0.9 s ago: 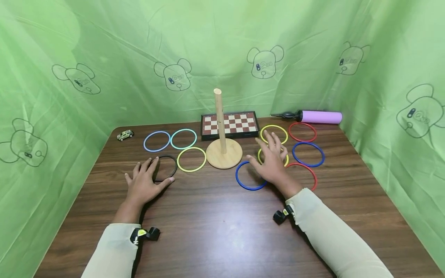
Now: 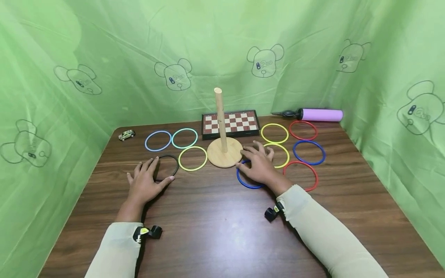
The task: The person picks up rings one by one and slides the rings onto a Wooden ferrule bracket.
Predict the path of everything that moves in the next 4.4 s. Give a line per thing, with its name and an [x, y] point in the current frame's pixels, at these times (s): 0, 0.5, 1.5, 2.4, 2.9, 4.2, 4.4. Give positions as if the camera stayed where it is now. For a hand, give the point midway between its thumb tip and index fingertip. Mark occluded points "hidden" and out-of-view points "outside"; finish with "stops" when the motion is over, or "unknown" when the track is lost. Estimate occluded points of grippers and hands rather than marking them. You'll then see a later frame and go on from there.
black ring: [163, 168] [164, 168] [162, 147] [177, 112] [187, 96] [214, 116] [215, 122]
left hand: [162, 167] [160, 167] [160, 148] [177, 114] [187, 99] [212, 120] [213, 125]

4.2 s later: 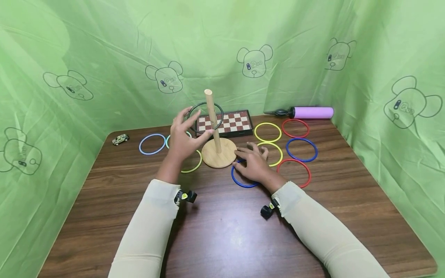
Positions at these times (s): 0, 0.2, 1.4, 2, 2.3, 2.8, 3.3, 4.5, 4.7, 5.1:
black ring: [206, 117] [207, 123] [216, 144] [217, 149] stops
left hand: [204, 121] [205, 126] [214, 144] [216, 148] [217, 150] [217, 151] [207, 149] [188, 161] stops

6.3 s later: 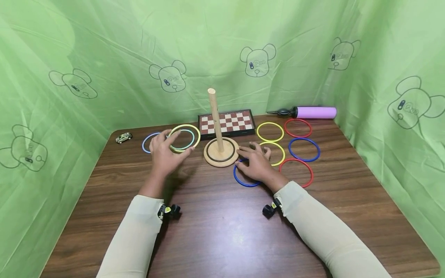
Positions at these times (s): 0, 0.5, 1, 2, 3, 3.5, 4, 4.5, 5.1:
pale yellow-green ring: [184, 138] [184, 119] [182, 105] [204, 106] [216, 137] [220, 146] stops
left hand: [184, 140] [184, 121] [183, 107] [204, 108] [215, 138] [218, 146] [218, 148] stops

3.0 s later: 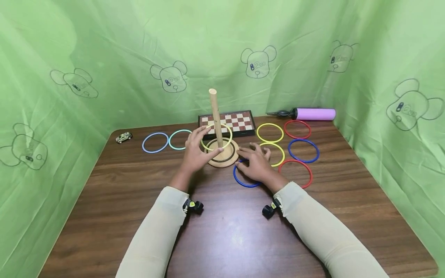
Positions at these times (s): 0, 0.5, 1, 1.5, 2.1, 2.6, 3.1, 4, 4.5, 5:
pale yellow-green ring: [216, 137] [220, 146] stops
left hand: [215, 138] [218, 146] [218, 148] [219, 149] [219, 150] [219, 150] [219, 150] [219, 150] [207, 144] [181, 139]

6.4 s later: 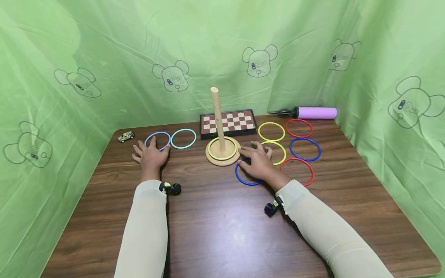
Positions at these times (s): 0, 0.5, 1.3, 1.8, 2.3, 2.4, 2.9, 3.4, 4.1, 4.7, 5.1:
light blue ring: [157, 141] [157, 141] [155, 141] [158, 130] [166, 119] [168, 115] [183, 100] [195, 89] [210, 111] [219, 131] [222, 139]
left hand: [158, 140] [158, 141] [155, 140] [157, 130] [165, 118] [167, 116] [181, 101] [193, 91] [207, 114] [215, 134] [218, 141]

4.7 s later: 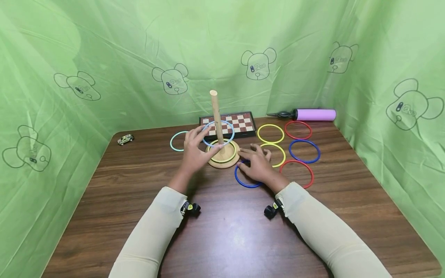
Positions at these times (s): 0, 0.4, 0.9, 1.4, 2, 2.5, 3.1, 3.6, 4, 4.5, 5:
light blue ring: [218, 134] [221, 141] [222, 147] stops
left hand: [215, 137] [217, 143] [217, 149] [218, 151] [218, 152] [218, 152] [217, 151] [204, 145] [196, 142] [189, 141] [186, 140]

